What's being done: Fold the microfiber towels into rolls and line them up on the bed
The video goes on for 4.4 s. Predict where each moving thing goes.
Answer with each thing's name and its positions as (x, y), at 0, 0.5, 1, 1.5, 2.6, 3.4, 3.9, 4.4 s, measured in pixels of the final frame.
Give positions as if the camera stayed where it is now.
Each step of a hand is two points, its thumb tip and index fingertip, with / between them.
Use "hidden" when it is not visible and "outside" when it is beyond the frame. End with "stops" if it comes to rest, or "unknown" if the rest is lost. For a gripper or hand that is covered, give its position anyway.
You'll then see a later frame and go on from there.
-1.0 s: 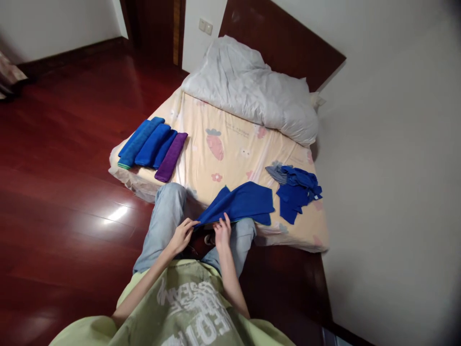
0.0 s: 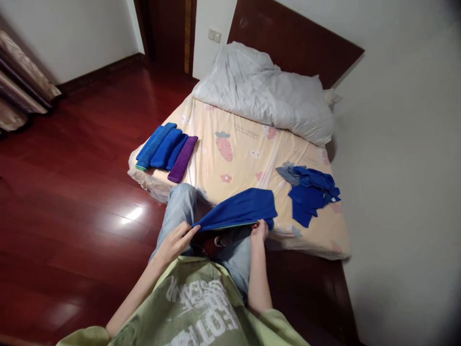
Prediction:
blue microfiber towel with green trim: (238, 210) (248, 204) (245, 182) (252, 186) (265, 193) (277, 177) (263, 176) (276, 135)
left hand: (189, 234)/(201, 225) (201, 197)/(215, 188) (200, 124)/(206, 115) (190, 112)/(190, 112) (197, 119)/(195, 118) (208, 105)/(205, 105) (212, 108)/(210, 108) (212, 80)/(212, 82)
right hand: (261, 219)/(262, 220) (292, 223)/(291, 221) (315, 214)/(306, 209) (349, 212)/(335, 206) (380, 222)/(368, 218) (391, 209)/(378, 204) (356, 186)/(350, 184) (363, 171)/(357, 163)

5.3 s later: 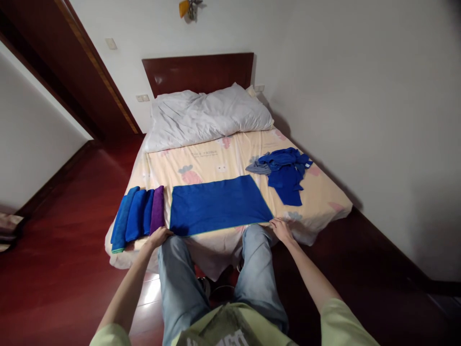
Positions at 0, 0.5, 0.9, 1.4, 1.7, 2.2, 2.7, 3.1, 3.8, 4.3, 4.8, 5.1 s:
left hand: (168, 236)/(176, 237) (178, 217)/(182, 217) (190, 204)/(186, 196) (191, 202)/(187, 195) (191, 202)/(187, 195) (190, 201)/(187, 195) (183, 183)/(179, 186) (183, 179)/(177, 182) (191, 214)/(184, 207) (182, 245)/(184, 239) (171, 280)/(176, 276) (173, 278)/(178, 274)
right hand: (272, 222)/(267, 224) (267, 205)/(264, 204) (253, 180)/(253, 177) (252, 175)/(252, 175) (254, 173)/(254, 173) (236, 189)/(238, 183) (251, 174)/(252, 173) (250, 169)/(252, 173) (259, 210)/(260, 201) (253, 228)/(251, 220) (244, 242)/(242, 236) (227, 235)/(227, 234)

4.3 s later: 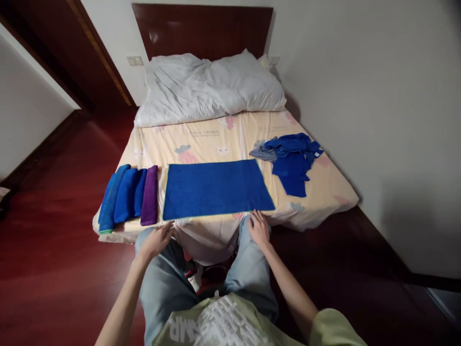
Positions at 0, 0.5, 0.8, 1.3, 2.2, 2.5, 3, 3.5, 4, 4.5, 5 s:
left hand: (174, 231)/(177, 224) (161, 266)/(167, 261) (163, 264)/(169, 260) (164, 264)/(169, 261) (169, 255)/(173, 251) (197, 196)/(201, 196) (215, 165)/(215, 162) (215, 161)/(214, 161) (214, 161)/(214, 160) (214, 160)/(215, 160) (206, 134)/(204, 134)
right hand: (251, 217)/(250, 209) (240, 231)/(239, 224) (224, 223)/(223, 221) (220, 217)/(220, 216) (221, 211)/(221, 206) (220, 210)/(220, 207) (221, 211)/(220, 210) (220, 213)/(220, 212) (220, 209)/(218, 213) (220, 209)/(220, 214) (233, 202)/(231, 206)

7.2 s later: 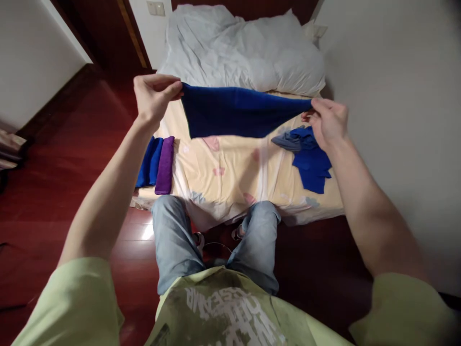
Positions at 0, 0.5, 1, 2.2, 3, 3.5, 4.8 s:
blue microfiber towel with green trim: (238, 111) (227, 167) (228, 167) (226, 172) (225, 176) (225, 171) (224, 170)
left hand: (184, 86)/(178, 88) (198, 186)/(196, 184) (192, 186)/(192, 188) (193, 166)/(195, 166) (200, 150)/(199, 148) (203, 144)/(202, 141) (210, 188)/(209, 175)
right hand: (308, 103)/(310, 112) (256, 186)/(258, 189) (263, 186)/(263, 189) (260, 173)/(259, 169) (248, 153)/(249, 151) (250, 149)/(250, 146) (243, 186)/(243, 175)

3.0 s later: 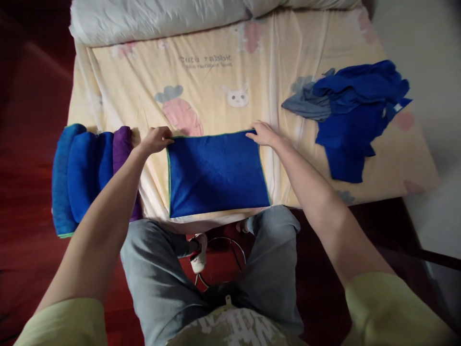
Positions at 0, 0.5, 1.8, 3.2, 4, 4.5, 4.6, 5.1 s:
left hand: (172, 142)/(172, 139) (173, 134)/(172, 128) (196, 200)/(191, 182) (169, 208)/(179, 198) (162, 214)/(175, 208) (166, 218)/(175, 208) stops
right hand: (246, 135)/(247, 131) (247, 130)/(248, 123) (242, 193)/(241, 175) (264, 205)/(251, 193) (265, 204)/(253, 197) stops

